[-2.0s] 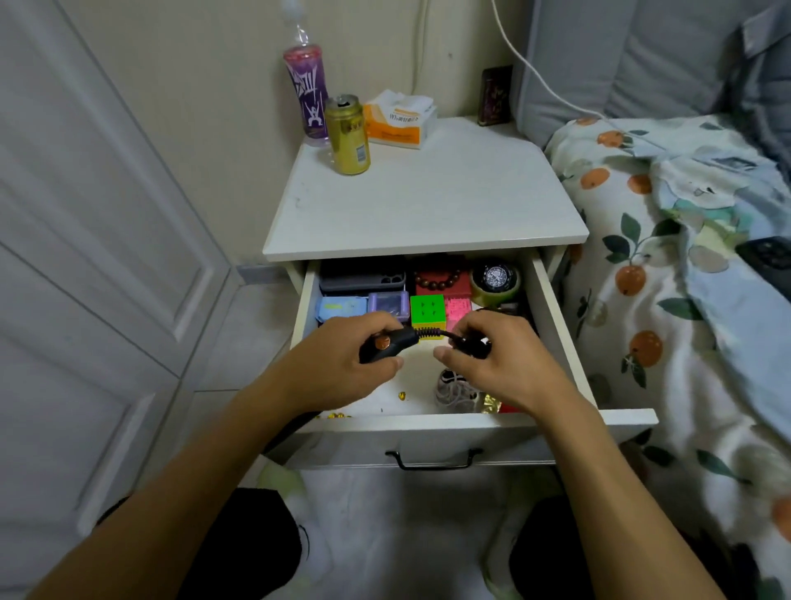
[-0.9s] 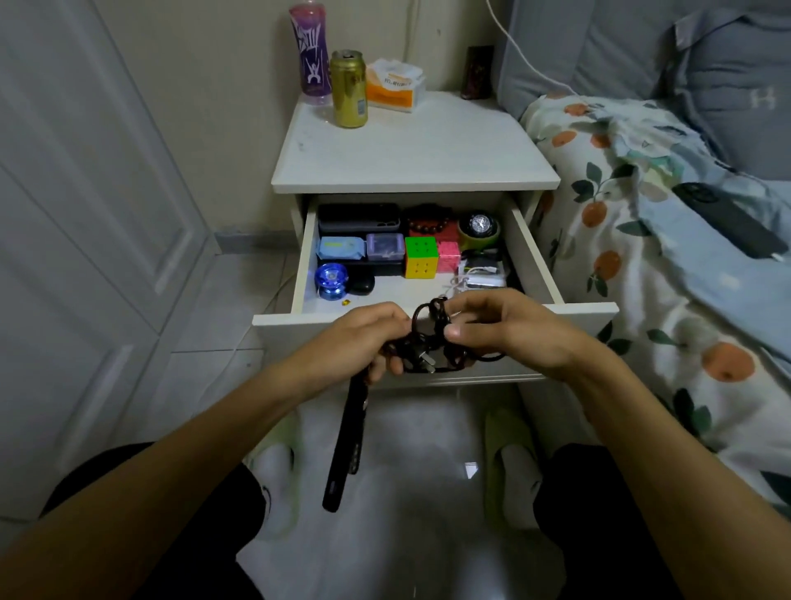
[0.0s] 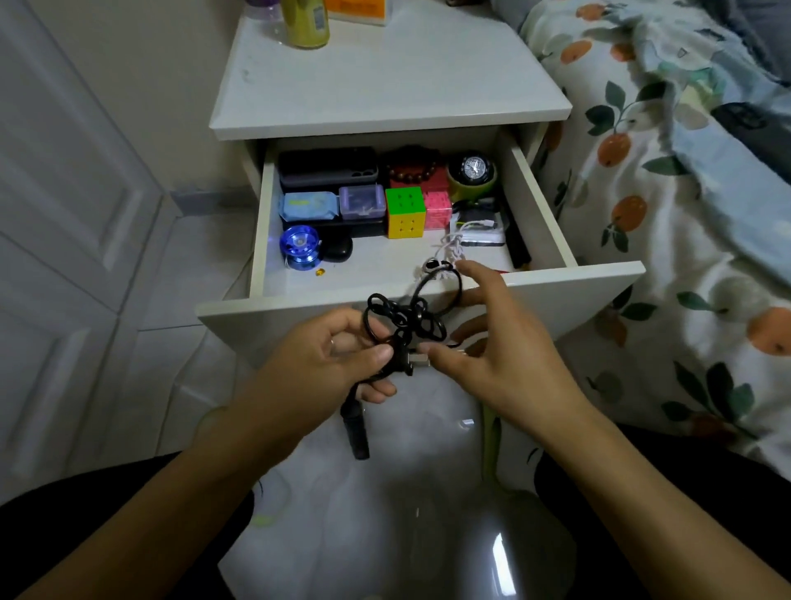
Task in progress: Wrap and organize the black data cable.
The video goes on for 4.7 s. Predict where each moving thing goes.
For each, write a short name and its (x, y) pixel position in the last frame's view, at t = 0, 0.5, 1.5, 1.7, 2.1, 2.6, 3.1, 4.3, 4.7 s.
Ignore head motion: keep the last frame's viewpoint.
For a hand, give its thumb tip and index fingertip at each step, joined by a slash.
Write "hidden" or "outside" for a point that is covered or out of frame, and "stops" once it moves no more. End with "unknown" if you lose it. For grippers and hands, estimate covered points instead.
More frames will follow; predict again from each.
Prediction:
black mini hair straightener with power cord: (400, 332) (381, 367) (375, 361) (376, 355) (393, 360) (408, 348) (408, 380) (397, 353) (410, 327)
left hand: (386, 348)/(391, 343) (361, 379)/(375, 367) (356, 348)/(366, 332) (359, 343)/(360, 323) (373, 342)/(405, 335) (386, 333)/(413, 334) (397, 359)/(413, 363) (380, 324)/(399, 325) (391, 314)/(401, 311)
right hand: (416, 350)/(447, 261) (401, 395)/(375, 312) (388, 369)/(384, 361) (397, 367)/(395, 358) (411, 362)/(411, 358) (427, 351)/(440, 347) (425, 380)/(428, 380) (420, 369)/(438, 358) (443, 313)/(463, 319)

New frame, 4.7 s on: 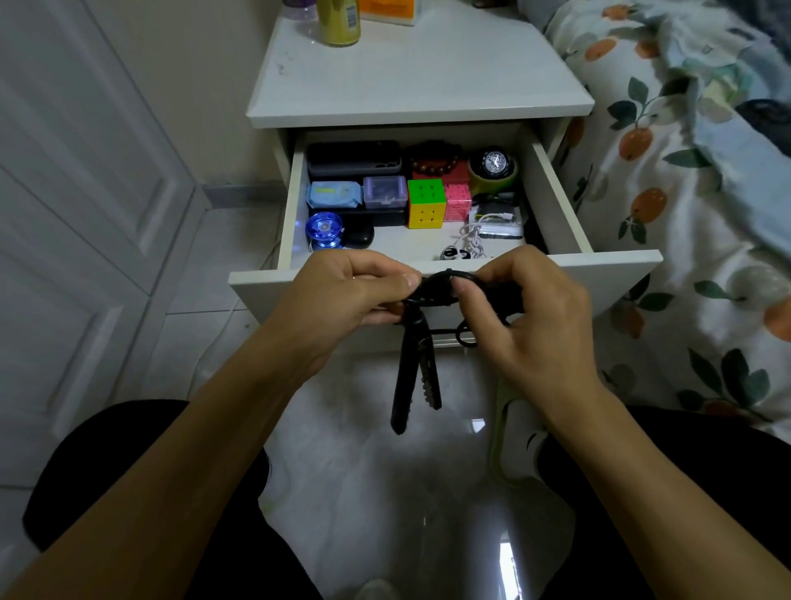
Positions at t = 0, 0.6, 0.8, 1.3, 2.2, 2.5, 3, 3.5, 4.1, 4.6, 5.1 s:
black mini hair straightener with power cord: (429, 294) (421, 309) (429, 302) (452, 341) (420, 307) (423, 317) (420, 297) (432, 312) (432, 323) (430, 313) (436, 308)
left hand: (412, 282)/(421, 279) (403, 278)/(411, 267) (401, 276)/(399, 266) (381, 329)/(399, 311) (399, 308)/(416, 321) (403, 314)/(413, 320) (402, 303)/(407, 291) (424, 318)/(429, 314) (420, 308)/(425, 316) (421, 296)/(428, 310) (436, 314)/(431, 321)
right hand: (462, 281)/(480, 288) (460, 283)/(477, 302) (455, 279)/(479, 303) (454, 327)/(454, 328) (438, 336)/(429, 288) (433, 326)/(429, 305) (444, 303)/(439, 285) (457, 324)/(444, 319) (454, 300)/(457, 279) (439, 304)/(444, 286) (431, 322)/(441, 323)

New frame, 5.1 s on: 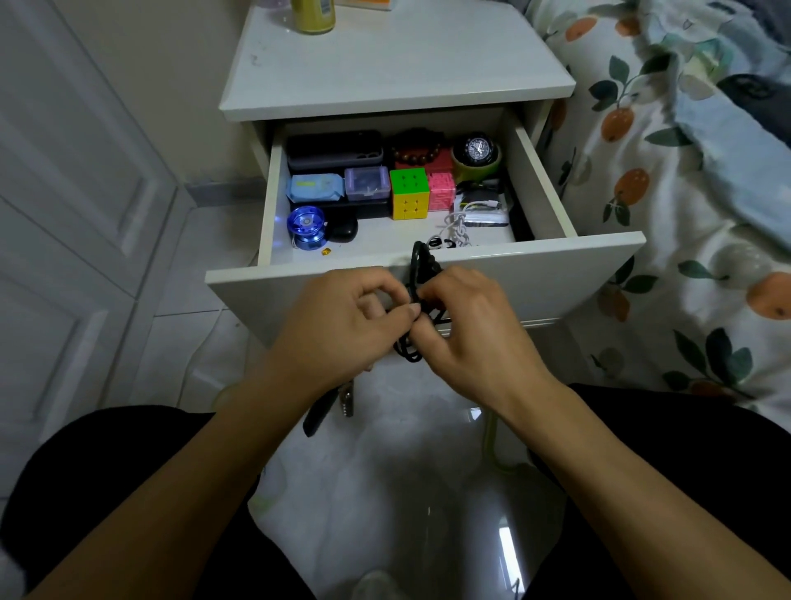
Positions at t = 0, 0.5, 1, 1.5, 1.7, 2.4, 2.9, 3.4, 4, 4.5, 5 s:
black mini hair straightener with power cord: (418, 299) (423, 294) (410, 289) (405, 313) (411, 321) (406, 318) (399, 339) (410, 316) (425, 312) (417, 292) (425, 293)
left hand: (417, 305)/(412, 312) (416, 296)/(414, 298) (386, 271)/(405, 279) (389, 295)/(386, 297) (370, 285)/(373, 253) (386, 310)/(377, 332) (405, 309)/(406, 305) (385, 288)/(402, 274) (411, 288)/(413, 288) (398, 271)/(408, 274) (414, 288)/(411, 294)
right hand: (413, 314)/(424, 314) (423, 304)/(427, 251) (430, 288)/(425, 273) (414, 309)/(419, 313) (424, 309)/(430, 314) (411, 323)/(421, 320) (408, 317)/(415, 319) (422, 308)/(424, 307) (423, 290)/(444, 316) (428, 287)/(433, 310) (424, 302)/(427, 317)

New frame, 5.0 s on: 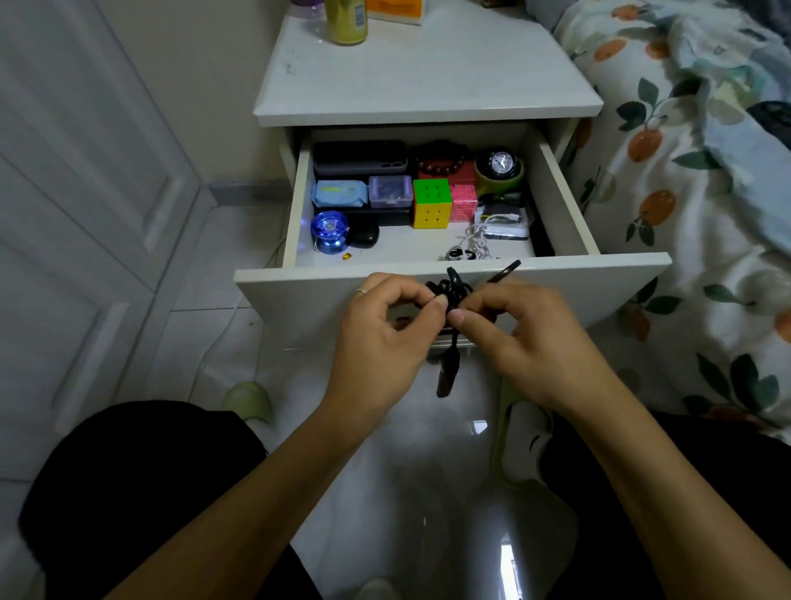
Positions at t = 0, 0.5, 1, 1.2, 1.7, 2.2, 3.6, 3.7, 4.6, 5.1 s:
black mini hair straightener with power cord: (451, 303) (455, 299) (454, 298) (452, 297) (465, 299) (453, 286) (458, 293) (464, 291) (415, 335) (411, 343)
left hand: (440, 298)/(437, 304) (434, 287)/(436, 294) (432, 283)/(432, 291) (430, 280)/(436, 290) (451, 296)/(447, 304) (428, 274)/(430, 288) (423, 279)/(438, 291) (427, 278)/(437, 294) (405, 286)/(399, 310) (375, 282)/(380, 312)
right hand: (450, 312)/(451, 327) (459, 301)/(458, 314) (462, 298)/(463, 315) (459, 312)/(458, 313) (460, 308)/(459, 317) (463, 286)/(459, 296) (469, 303)/(470, 311) (479, 291)/(478, 308) (480, 307)/(471, 334) (392, 380)/(412, 366)

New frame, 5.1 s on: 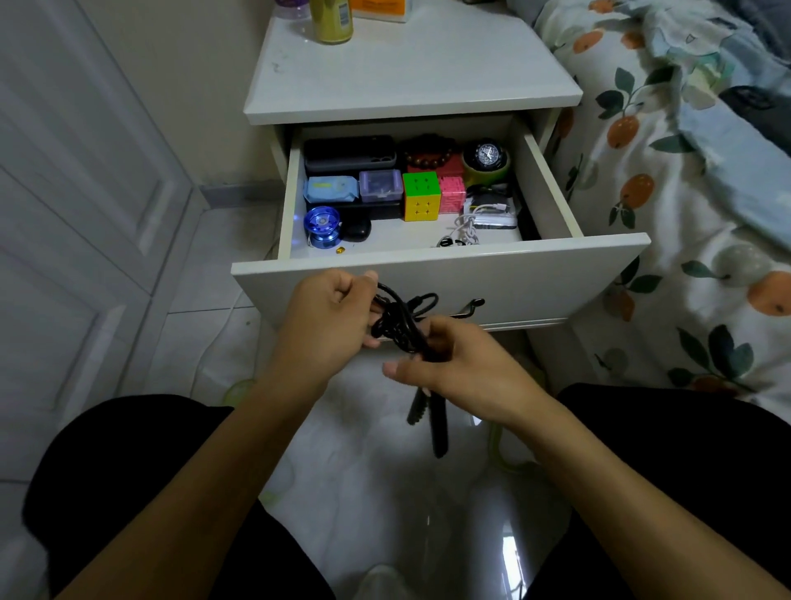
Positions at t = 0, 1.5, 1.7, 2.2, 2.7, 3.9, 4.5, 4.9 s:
black mini hair straightener with power cord: (403, 327) (390, 341) (380, 344) (364, 345) (361, 351) (383, 338) (405, 316) (414, 308)
left hand: (367, 269)/(373, 298) (375, 347)/(366, 331) (361, 352)/(348, 360) (342, 358)/(326, 366) (357, 361)/(357, 352) (375, 346)/(363, 355) (389, 325)/(380, 346) (390, 298)/(382, 310)
right hand: (386, 361)/(405, 348) (433, 358)/(417, 379) (406, 352)/(408, 341) (406, 327)/(412, 346) (413, 324)/(401, 320) (413, 340)/(395, 342) (454, 295)/(443, 293) (450, 305)/(451, 324)

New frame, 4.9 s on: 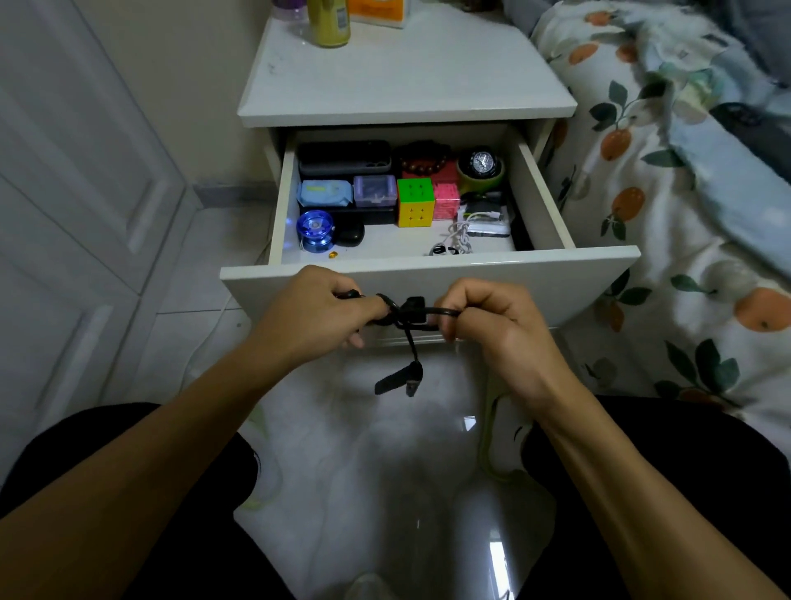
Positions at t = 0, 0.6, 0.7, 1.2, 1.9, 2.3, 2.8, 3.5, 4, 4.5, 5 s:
black mini hair straightener with power cord: (405, 315) (383, 310) (385, 300) (389, 261) (377, 261) (370, 273) (359, 280) (358, 303) (354, 285) (375, 298) (363, 323)
left hand: (382, 305)/(373, 317) (389, 252)/(383, 275) (398, 246)/(392, 269) (376, 248)/(378, 246) (366, 242)/(371, 249) (363, 247)/(377, 247) (362, 245)/(376, 237) (355, 267)/(370, 257) (327, 274)/(345, 257) (369, 305)/(374, 281) (372, 299)/(380, 301)
right hand: (442, 314)/(442, 334) (401, 256)/(435, 294) (404, 236)/(418, 273) (423, 211)/(432, 241) (430, 223)/(440, 256) (470, 220)/(503, 242) (429, 246)/(424, 279) (408, 291)/(392, 292) (404, 292)/(383, 275) (414, 290)/(400, 303) (375, 298)/(389, 321)

